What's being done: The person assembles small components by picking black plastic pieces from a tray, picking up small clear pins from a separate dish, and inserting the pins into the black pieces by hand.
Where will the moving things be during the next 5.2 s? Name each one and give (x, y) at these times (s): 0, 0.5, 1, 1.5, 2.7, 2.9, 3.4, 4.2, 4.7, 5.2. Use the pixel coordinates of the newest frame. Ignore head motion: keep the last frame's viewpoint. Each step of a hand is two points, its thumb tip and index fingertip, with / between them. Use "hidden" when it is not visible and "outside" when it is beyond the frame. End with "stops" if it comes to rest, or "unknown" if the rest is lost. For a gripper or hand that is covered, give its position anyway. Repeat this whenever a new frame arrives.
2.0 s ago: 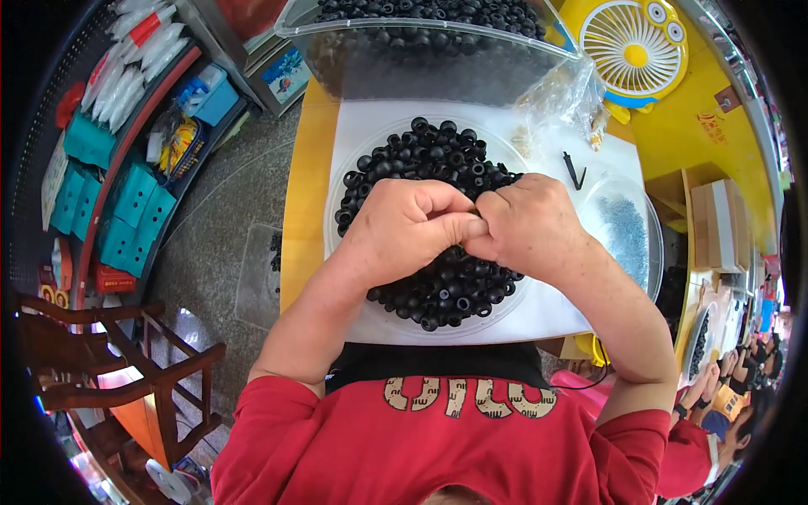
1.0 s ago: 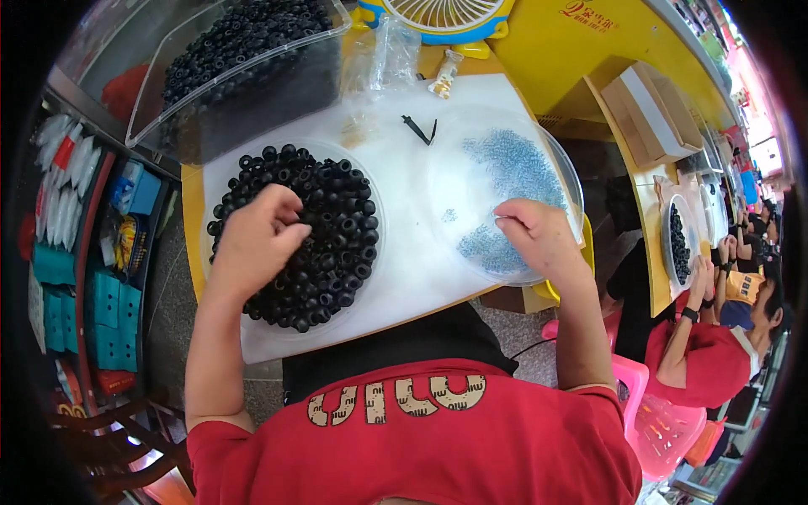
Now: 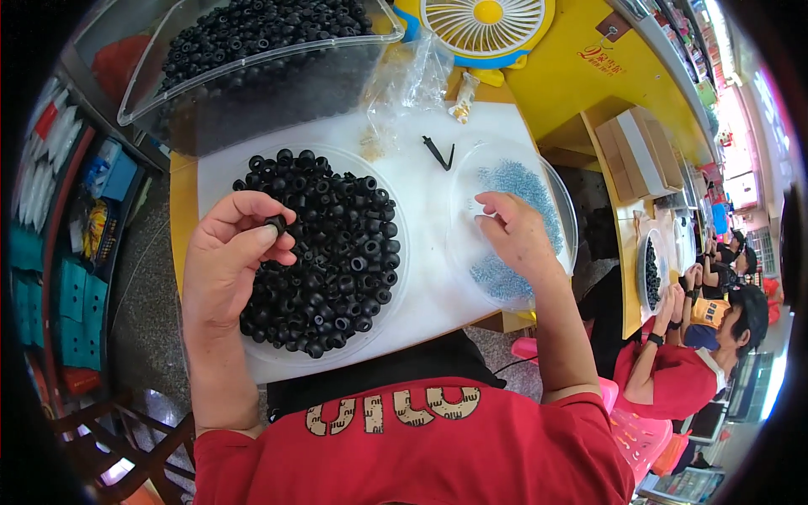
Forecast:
black plastic bead: (275, 225) (292, 229) (314, 242) (306, 238) (273, 214) (276, 223) (296, 240) (303, 239) (301, 234) (295, 223)
small clear pin: hidden hidden (352, 244) (322, 222) hidden hidden hidden hidden hidden hidden
small black plastic insert: hidden hidden hidden hidden hidden (326, 229) (322, 217) (309, 228) (307, 226) (296, 217)
left hand: (272, 228)/(278, 204) (290, 228)/(292, 204) (314, 247)/(319, 209) (303, 237)/(312, 201) (274, 217)/(277, 195) (274, 223)/(280, 204) (295, 238)/(299, 218) (305, 239)/(298, 203) (299, 233)/(296, 197) (286, 218)/(283, 186)
right hand: (491, 217)/(487, 199) (490, 201)/(489, 198) (374, 237)/(364, 228) (334, 221)/(338, 217) (328, 248)/(322, 241) (337, 219)/(327, 213) (329, 220)/(317, 204) (321, 221)/(308, 214) (317, 220)/(305, 214) (308, 235)/(293, 195)

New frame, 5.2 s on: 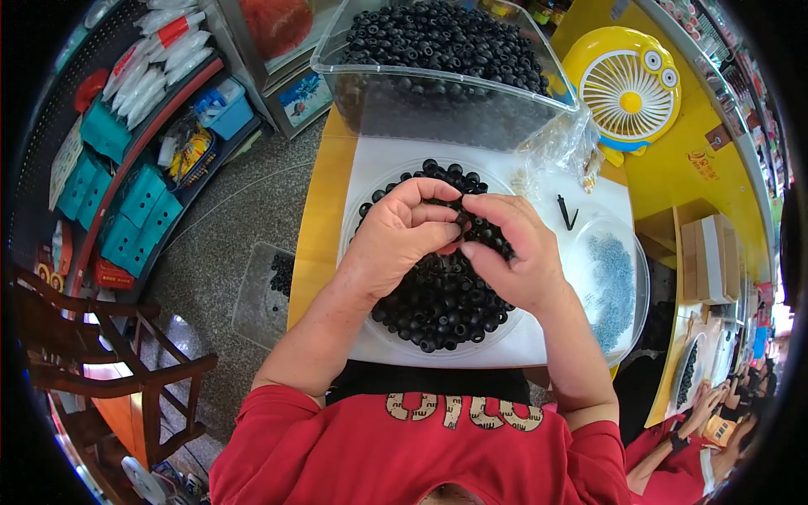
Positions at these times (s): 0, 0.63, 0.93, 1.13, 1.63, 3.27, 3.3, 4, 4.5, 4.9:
black plastic bead: (460, 227) (474, 243) (466, 237) (466, 199) hidden hidden hidden hidden (444, 239) (438, 236)
left hand: (456, 220)/(457, 193) (472, 240)/(471, 240) (469, 239)/(467, 240) (455, 177)/(445, 160) unknown
right hand: (470, 242)/(475, 205) (480, 247)/(498, 239) (459, 257)/(489, 246) (483, 254)/(508, 238) (521, 303)/(525, 299) (586, 295)/(586, 290) (584, 297)/(583, 291) (597, 309)/(597, 301) (580, 294)/(578, 284) (599, 296)/(599, 291)

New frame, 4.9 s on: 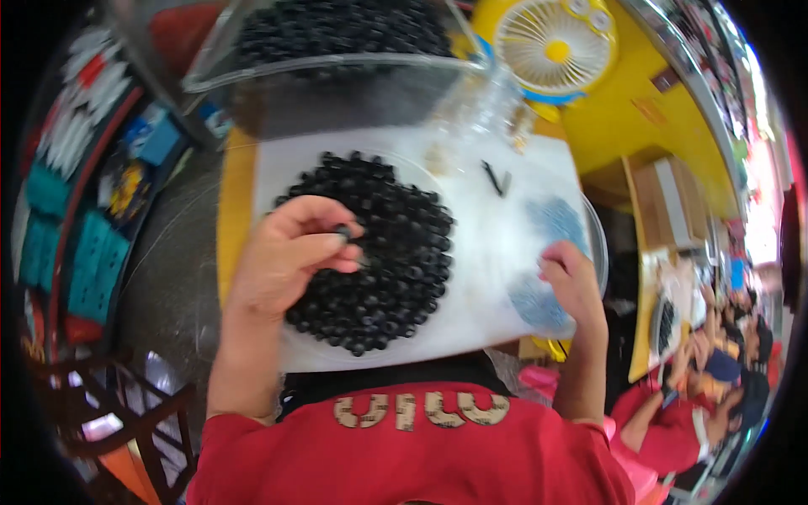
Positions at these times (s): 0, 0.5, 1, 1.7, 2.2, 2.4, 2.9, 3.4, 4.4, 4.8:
black plastic bead: (342, 234) (334, 242) (347, 241) (308, 209) (328, 232) (328, 228) (350, 245) (349, 244) (340, 236) (338, 233)
small clear pin: hidden (533, 263) (369, 238) hidden hidden hidden hidden hidden hidden hidden
small black plastic insert: hidden hidden hidden hidden hidden hidden (364, 225) (366, 224) (349, 226) (343, 225)
left hand: (341, 233)/(349, 212) (331, 249)/(338, 223) (345, 239)/(346, 219) (307, 212)/(310, 186) (325, 235)/(328, 210) (326, 232)/(325, 209) (349, 249)/(347, 218) (350, 245)/(345, 214) (337, 234)/(336, 203) (336, 231)/(333, 200)
right hand: (550, 262)/(549, 256) (546, 251)/(540, 246) (389, 242)/(388, 230) (389, 232)/(386, 227) (356, 259)/(356, 251) (355, 257)/(355, 251) (374, 235)/(365, 211) (372, 228)/(359, 213) (364, 227)/(347, 211) (354, 249)/(347, 217)

